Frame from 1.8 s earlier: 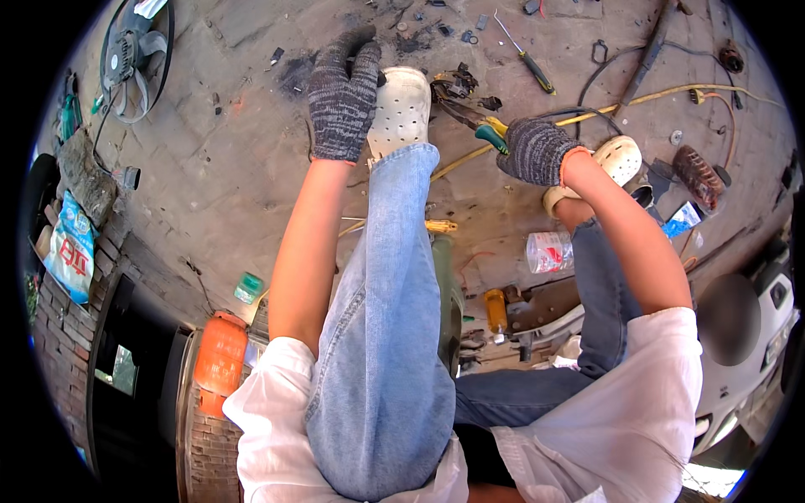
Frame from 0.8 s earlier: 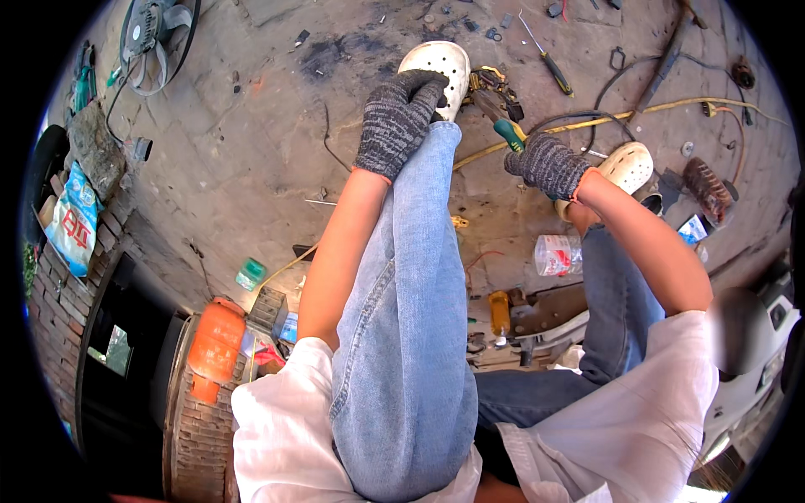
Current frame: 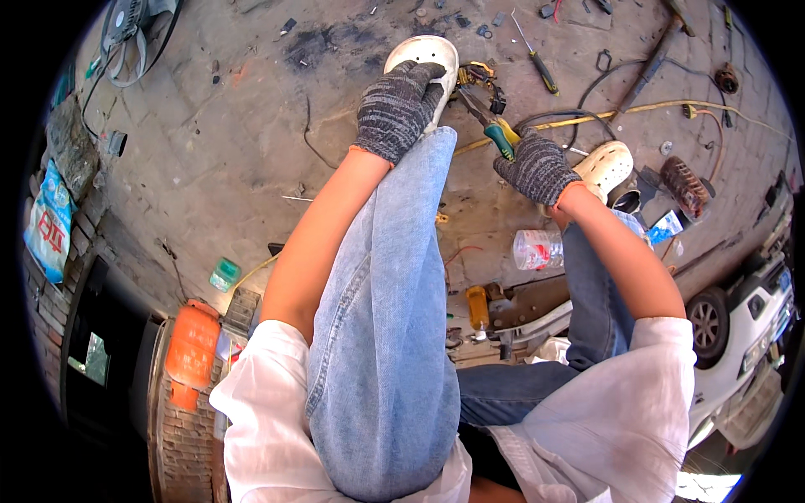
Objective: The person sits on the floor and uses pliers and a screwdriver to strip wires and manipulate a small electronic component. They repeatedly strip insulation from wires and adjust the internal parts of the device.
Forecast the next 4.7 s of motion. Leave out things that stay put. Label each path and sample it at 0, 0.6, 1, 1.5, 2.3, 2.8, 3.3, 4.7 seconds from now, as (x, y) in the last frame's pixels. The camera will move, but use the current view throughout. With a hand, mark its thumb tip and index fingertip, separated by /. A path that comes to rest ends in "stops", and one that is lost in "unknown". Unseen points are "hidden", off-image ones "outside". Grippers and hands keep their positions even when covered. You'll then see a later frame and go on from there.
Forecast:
black and brass electronic component: (478, 82) (474, 78) (511, 31) (650, 138) (658, 136) (652, 129) (623, 110) (612, 107)
green and yellow pliers: (491, 123) (507, 131) (519, 109) (589, 158) stops
left hand: (440, 90)/(443, 77) (443, 57)/(450, 37) (510, 39)/(495, 13) (625, 111)/(606, 75) (614, 120)/(600, 81) (616, 124)/(597, 78) (597, 115)/(588, 76) (557, 135)/(561, 86)
right hand: (497, 166)/(522, 160) (517, 160)/(533, 150) (523, 105)/(533, 86) (651, 162)/(654, 146) (627, 170)/(648, 135) (630, 151)/(624, 119) (611, 136)/(603, 105) (607, 135)/(626, 106)

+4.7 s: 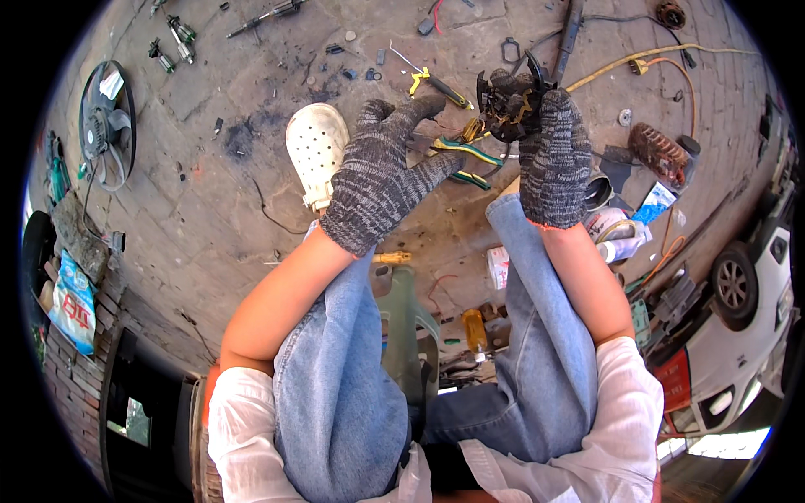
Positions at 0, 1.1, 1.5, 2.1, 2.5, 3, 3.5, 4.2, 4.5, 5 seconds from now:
black and brass electronic component: (509, 103) (431, 101) (435, 95) (445, 124) (467, 128) (531, 115) (510, 107) (504, 103) (508, 96) (447, 95)
left hand: (446, 161)/(434, 108) (459, 140)/(452, 110) (460, 131)/(457, 106) (460, 148)/(464, 155) (486, 191)/(492, 167) (512, 215)/(522, 176) (483, 179)/(483, 152) (484, 168)/(488, 150) (463, 119)/(486, 145) (432, 136)/(437, 106)
right hand: (523, 133)/(534, 93) (463, 115)/(456, 94) (456, 117)/(453, 82) (470, 128)/(460, 102) (485, 132)/(492, 124) (535, 139)/(535, 95) (520, 127)/(517, 91) (512, 124)/(505, 100) (525, 115)/(500, 90) (502, 106)/(487, 70)

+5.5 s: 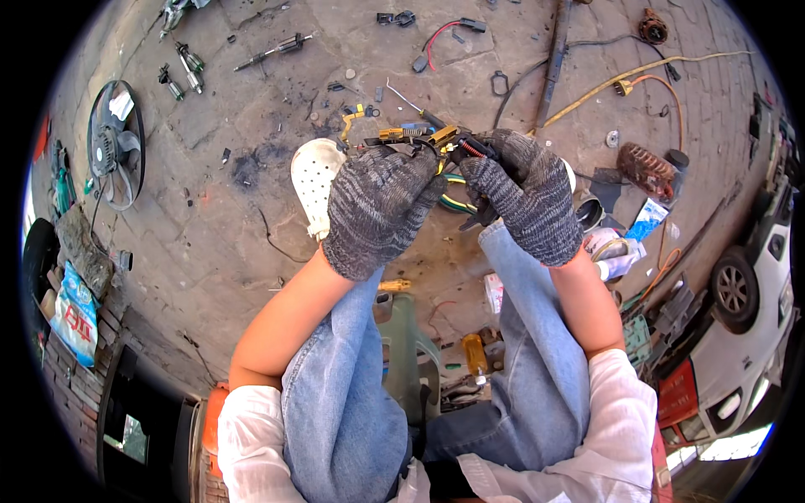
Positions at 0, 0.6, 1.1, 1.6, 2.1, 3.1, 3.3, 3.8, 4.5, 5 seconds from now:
black and brass electronic component: (440, 141) (437, 143) (448, 121) (432, 186) (348, 128) (314, 138) (327, 139) (317, 144) (285, 114) (286, 109)
left hand: (434, 183)/(433, 157) (427, 184)/(439, 163) (416, 168)/(414, 131) (427, 205)/(424, 141) (339, 135)/(346, 133) (317, 148)/(313, 138) (338, 151)/(333, 143) (323, 148)/(318, 145) (290, 132)/(293, 139) (267, 110)/(270, 122)
right hand: (470, 166)/(466, 153) (469, 178)/(478, 157) (474, 147)/(471, 141) (465, 204)/(458, 182) (519, 163)/(525, 151) (472, 191)/(470, 166) (467, 183)/(466, 161) (565, 176)/(566, 165) (463, 339)/(465, 336) (421, 361)/(421, 358)

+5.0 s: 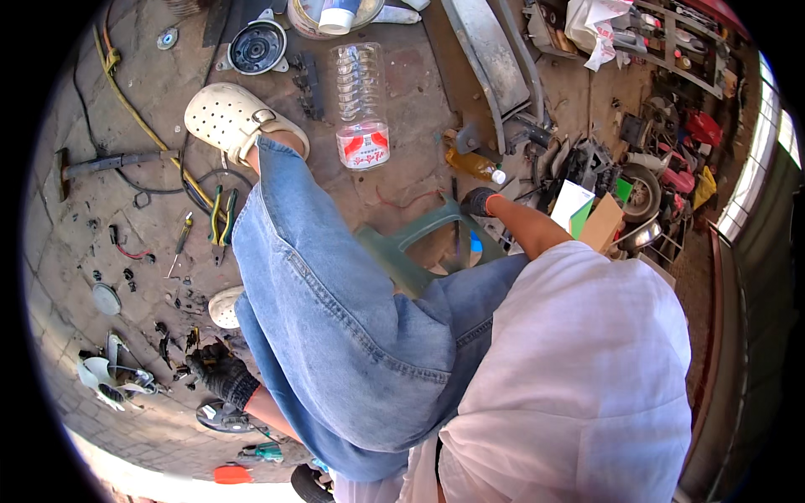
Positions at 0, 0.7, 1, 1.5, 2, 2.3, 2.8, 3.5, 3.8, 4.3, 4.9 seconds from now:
black and brass electronic component: (191, 348) outside outside (467, 480) (585, 466) (549, 489) (518, 499) (513, 490) (485, 490) (207, 361) (214, 279)
green-handled screwdriver: hidden (475, 168) (493, 168) (542, 167) (637, 173) (608, 391) (548, 437) (545, 426) (514, 435) (255, 362) (235, 277)
left hand: (193, 360)/(198, 359) outside outside (472, 495)/(469, 483) (572, 486)/(574, 473) (552, 488)/(534, 493) (534, 489)/(500, 502) (527, 479)/(497, 496) (499, 482)/(472, 492) (214, 372)/(205, 355) (211, 284)/(215, 279)
right hand: (463, 212)/(464, 206) (468, 192)/(469, 179) (446, 168)/(447, 167) (471, 152)/(470, 149) (648, 218)/(644, 194) (615, 414)/(614, 427) (577, 448)/(564, 466) (579, 449)/(557, 446) (559, 452)/(526, 448) (264, 368)/(251, 357) (238, 291)/(222, 279)

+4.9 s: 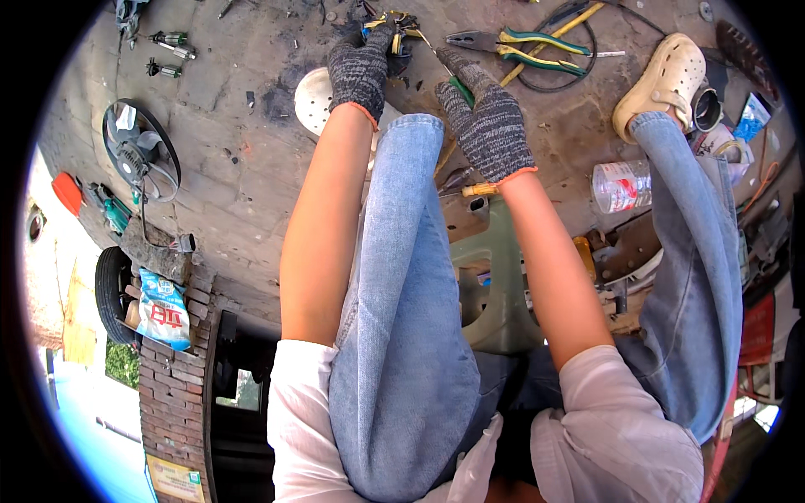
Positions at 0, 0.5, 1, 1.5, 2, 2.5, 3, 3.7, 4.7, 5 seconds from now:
black and brass electronic component: (392, 30) (390, 42) (391, 39) (397, 30) (401, 33) (395, 33) (406, 39) outside (394, 23) (392, 15)
green-handled screwdriver: (450, 75) (426, 49) (414, 46) hidden hidden hidden (435, 43) (473, 40) (452, 40) (456, 21)
left hand: (389, 28)/(385, 31) (393, 34)/(376, 40) (405, 31)/(384, 46) (404, 29)/(383, 35) (406, 33)/(381, 40) (402, 30)/(381, 32) (403, 37)/(381, 43) outside (397, 22)/(385, 33) (391, 14)/(382, 28)
right hand: (445, 88)/(446, 56) (426, 57)/(433, 41) (417, 53)/(425, 35) (423, 56)/(430, 49) (437, 62)/(434, 44) (423, 46)/(422, 32) (434, 43)/(438, 30) (478, 46)/(460, 31) (459, 45)/(455, 28) (465, 19)/(467, 9)

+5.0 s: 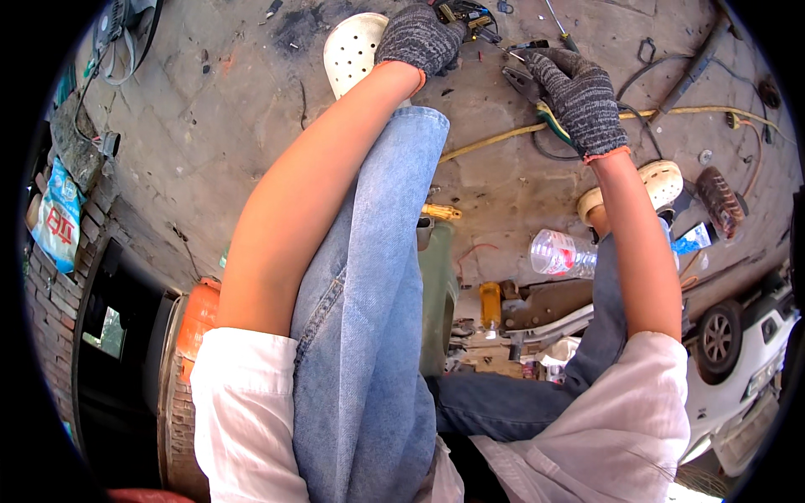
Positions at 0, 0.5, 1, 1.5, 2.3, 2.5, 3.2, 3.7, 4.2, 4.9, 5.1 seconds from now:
black and brass electronic component: (465, 18) (466, 13) (474, 20) (481, 23) (482, 30) (483, 31) (481, 23) (508, 30) (522, 42) (456, 31) (453, 35)
green-handled screwdriver: (521, 59) (522, 36) (516, 55) (511, 56) (503, 56) (502, 54) (569, 82) (565, 91) (527, 78) (465, 103) (462, 104)
left hand: (469, 17)/(444, 21) (475, 19)/(440, 26) (485, 19)/(444, 1) (484, 18)/outside (484, 20)/(467, 19) (483, 23)/(465, 22) (472, 16)/(456, 21) (502, 58)/(490, 36) (480, 64)/(487, 31) (441, 41)/(436, 32) (442, 42)/(437, 32)
right hand: (533, 64)/(535, 55) (533, 34)/(524, 31) (524, 68)/(522, 50) (515, 68)/(517, 51) (504, 69)/(510, 53) (500, 68)/(504, 52) (545, 78)/(548, 74) (507, 81)/(527, 81) (555, 81)/(537, 76) (465, 116)/(474, 95) (461, 110)/(466, 93)

